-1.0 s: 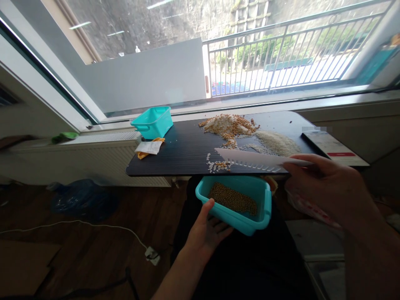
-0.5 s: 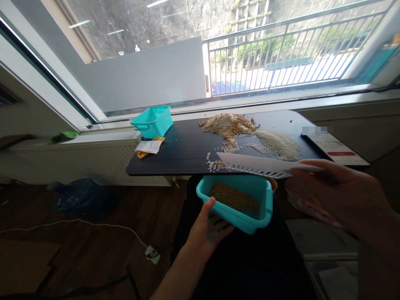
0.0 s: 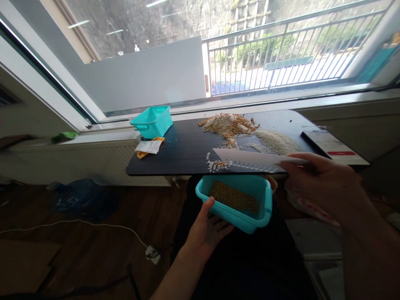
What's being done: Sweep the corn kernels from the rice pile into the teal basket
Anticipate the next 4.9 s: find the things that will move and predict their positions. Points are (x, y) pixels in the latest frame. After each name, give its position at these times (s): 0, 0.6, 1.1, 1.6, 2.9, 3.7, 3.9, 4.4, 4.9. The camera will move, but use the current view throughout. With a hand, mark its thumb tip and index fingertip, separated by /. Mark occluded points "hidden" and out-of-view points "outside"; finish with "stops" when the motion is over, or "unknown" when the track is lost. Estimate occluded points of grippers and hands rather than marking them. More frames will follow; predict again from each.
white slotted plastic scraper: (256, 161) (253, 161) hidden hidden (254, 160) (250, 165) (257, 154) (254, 152) (252, 154)

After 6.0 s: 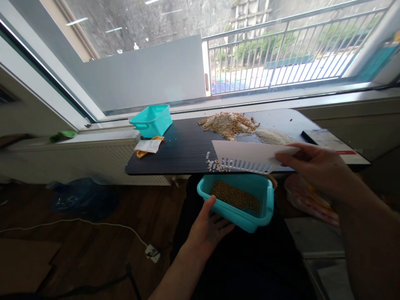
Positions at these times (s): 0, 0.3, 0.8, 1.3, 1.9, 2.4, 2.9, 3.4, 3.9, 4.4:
white slotted plastic scraper: (252, 156) (254, 157) (254, 159) (258, 155) (259, 155) (256, 159) (263, 151) (255, 146) (233, 153) (244, 153)
right hand: (275, 156)/(276, 155) (279, 158)/(282, 156) (281, 160)/(282, 157) (279, 159)/(282, 156) (280, 155)/(280, 152) (280, 159)/(282, 157) (281, 153)/(281, 151) (273, 148)/(273, 145) (253, 150)/(248, 149) (272, 151)/(265, 150)

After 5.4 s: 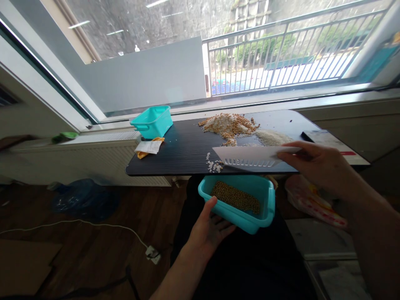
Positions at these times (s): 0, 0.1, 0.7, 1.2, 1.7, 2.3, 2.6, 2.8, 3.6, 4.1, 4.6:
white slotted plastic scraper: (252, 156) (254, 154) (248, 153) (238, 156) (237, 152) (241, 157) (249, 157) (259, 163) (249, 150) (255, 162) (250, 145)
right hand: (279, 155)/(275, 151) (280, 153)/(276, 149) (275, 151)/(272, 149) (261, 150)/(257, 149) (259, 147)/(253, 146) (265, 151)/(258, 150) (276, 152)/(272, 152) (286, 157)/(282, 155) (274, 147)/(270, 145) (284, 155)/(281, 153) (275, 141)/(271, 139)

